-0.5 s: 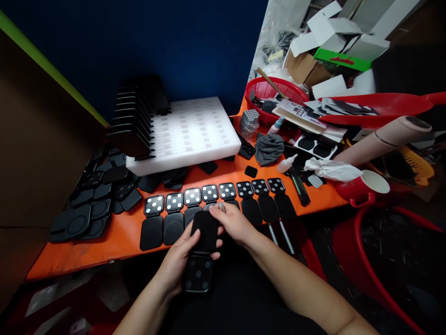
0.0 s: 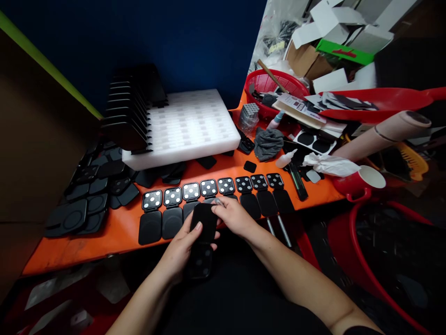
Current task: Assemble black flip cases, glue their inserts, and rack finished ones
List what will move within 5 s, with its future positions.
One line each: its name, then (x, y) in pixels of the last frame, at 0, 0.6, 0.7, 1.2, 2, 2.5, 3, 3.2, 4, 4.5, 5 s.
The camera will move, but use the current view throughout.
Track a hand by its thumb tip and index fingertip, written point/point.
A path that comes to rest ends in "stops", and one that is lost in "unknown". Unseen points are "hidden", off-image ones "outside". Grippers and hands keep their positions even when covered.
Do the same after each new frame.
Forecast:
black hinged flip case: (202, 242) (188, 225) (184, 232) (214, 241) (212, 231) (210, 226) (209, 225) (210, 222) (213, 233) (213, 236) (200, 226)
thin silver metal rod: (218, 202) (222, 247) (235, 244) (232, 209) (218, 220) (214, 224) (210, 229) (213, 231) (217, 224) (223, 230) (211, 222)
left hand: (205, 222)/(201, 207) (179, 206)/(187, 203) (185, 210)/(191, 211) (220, 258)/(223, 242) (212, 249)/(212, 217) (214, 245)/(214, 219) (215, 243)/(208, 213) (218, 243)/(214, 217) (215, 243)/(213, 217) (215, 245)/(218, 222) (205, 228)/(206, 218)
right hand: (211, 208)/(211, 211) (209, 256)/(213, 250) (218, 247)/(219, 241) (220, 210)/(223, 215) (219, 222)/(219, 228) (207, 229)/(211, 234) (212, 231)/(214, 238) (208, 236)/(213, 237) (218, 226)/(216, 233) (212, 228)/(218, 239) (213, 221)/(216, 237)

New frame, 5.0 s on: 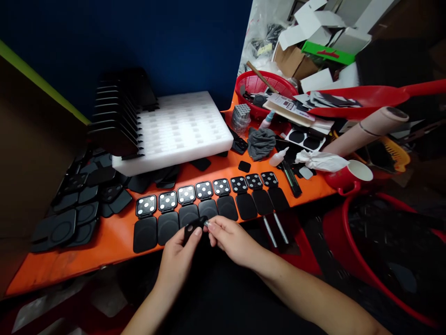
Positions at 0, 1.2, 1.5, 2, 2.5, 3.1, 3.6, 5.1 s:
black hinged flip case: (197, 230) (195, 244) (208, 258) (198, 238) (205, 235) (227, 237) (289, 186) (288, 180)
thin silver metal rod: (208, 224) (214, 246) (225, 256) (247, 247) (246, 233) (237, 237) hidden (247, 236)
left hand: (201, 231)/(203, 221) (197, 247)/(199, 233) (205, 268)/(214, 251) (200, 233)/(196, 224) (205, 228)/(201, 221) (220, 220)/(220, 213) (260, 227)/(267, 213) (247, 227)/(247, 202)
right hand: (209, 223)/(213, 240) (205, 238)/(207, 247) (214, 238)/(216, 250) (244, 234)/(241, 241) (241, 222)/(245, 230) (235, 239)/(229, 231) (292, 185)/(287, 181) (291, 178)/(289, 176)

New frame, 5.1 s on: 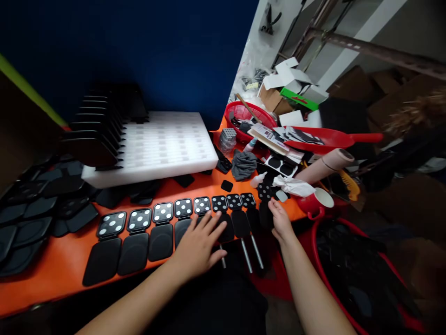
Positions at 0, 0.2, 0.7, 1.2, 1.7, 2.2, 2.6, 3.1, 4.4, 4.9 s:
small white glue bottle: (259, 180) (259, 180) (259, 180) (259, 180) (259, 180) (259, 180) (262, 180) (276, 192) (277, 192) (279, 193)
left hand: (224, 251)/(226, 223) (257, 247)/(259, 220) (257, 243)/(257, 218) (257, 242)/(257, 217) (267, 252)/(271, 224) (269, 250)/(270, 224) unknown
right hand: (269, 201)/(267, 198) (274, 201)/(270, 198) (267, 204)/(265, 201) (266, 209)/(261, 203) (274, 199)/(271, 193) (276, 189)/(272, 186) (268, 174)/(260, 177) (275, 185)/(275, 187) (275, 185)/(270, 188) unknown

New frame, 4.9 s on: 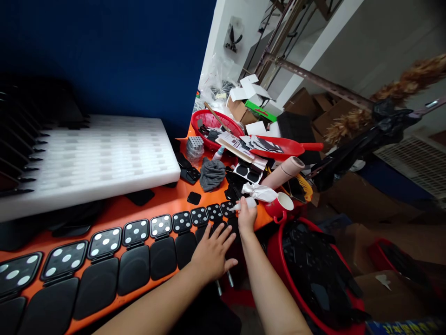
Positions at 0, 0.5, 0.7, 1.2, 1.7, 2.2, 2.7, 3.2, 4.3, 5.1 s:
small white glue bottle: (246, 203) (249, 204) (237, 203) (233, 204) (231, 200) (217, 206) (214, 201) (198, 209) (176, 209) (169, 207)

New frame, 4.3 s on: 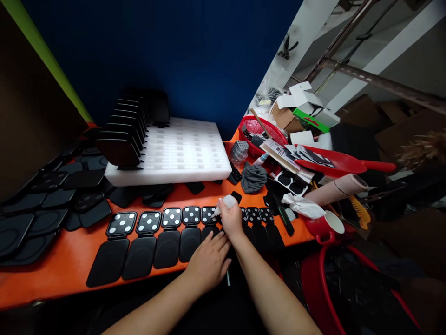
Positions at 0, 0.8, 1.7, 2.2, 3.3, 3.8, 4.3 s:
small white glue bottle: (226, 203) (221, 200) (206, 205) (205, 200) (187, 198) (162, 207) (156, 203)
left hand: (231, 261)/(234, 241) (205, 260)/(212, 244) (201, 257)/(210, 245) (202, 256)/(210, 245) (185, 254)/(193, 248) (168, 258)/(177, 255) (165, 260)/(175, 258)
right hand: (221, 199)/(221, 202) (216, 194)/(213, 199) (200, 202)/(201, 205) (199, 196)/(201, 197) (181, 193)/(183, 197) (155, 206)/(160, 208) (149, 198)/(154, 203)

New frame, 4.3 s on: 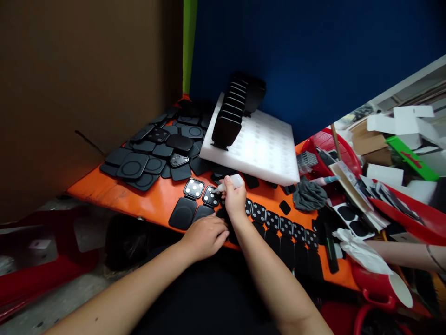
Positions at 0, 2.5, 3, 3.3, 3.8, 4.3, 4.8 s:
small white glue bottle: (233, 182) (317, 200) (313, 197) stops
black square insert: (285, 207) (285, 207) (285, 207) (285, 204) (304, 211) (321, 236) (309, 234)
right hand: (228, 176)/(225, 180) (319, 197)/(309, 194) (313, 201)/(310, 203) (288, 207)/(302, 205) (313, 216)/(318, 219) (333, 241)/(332, 247) (321, 239)/(322, 244)

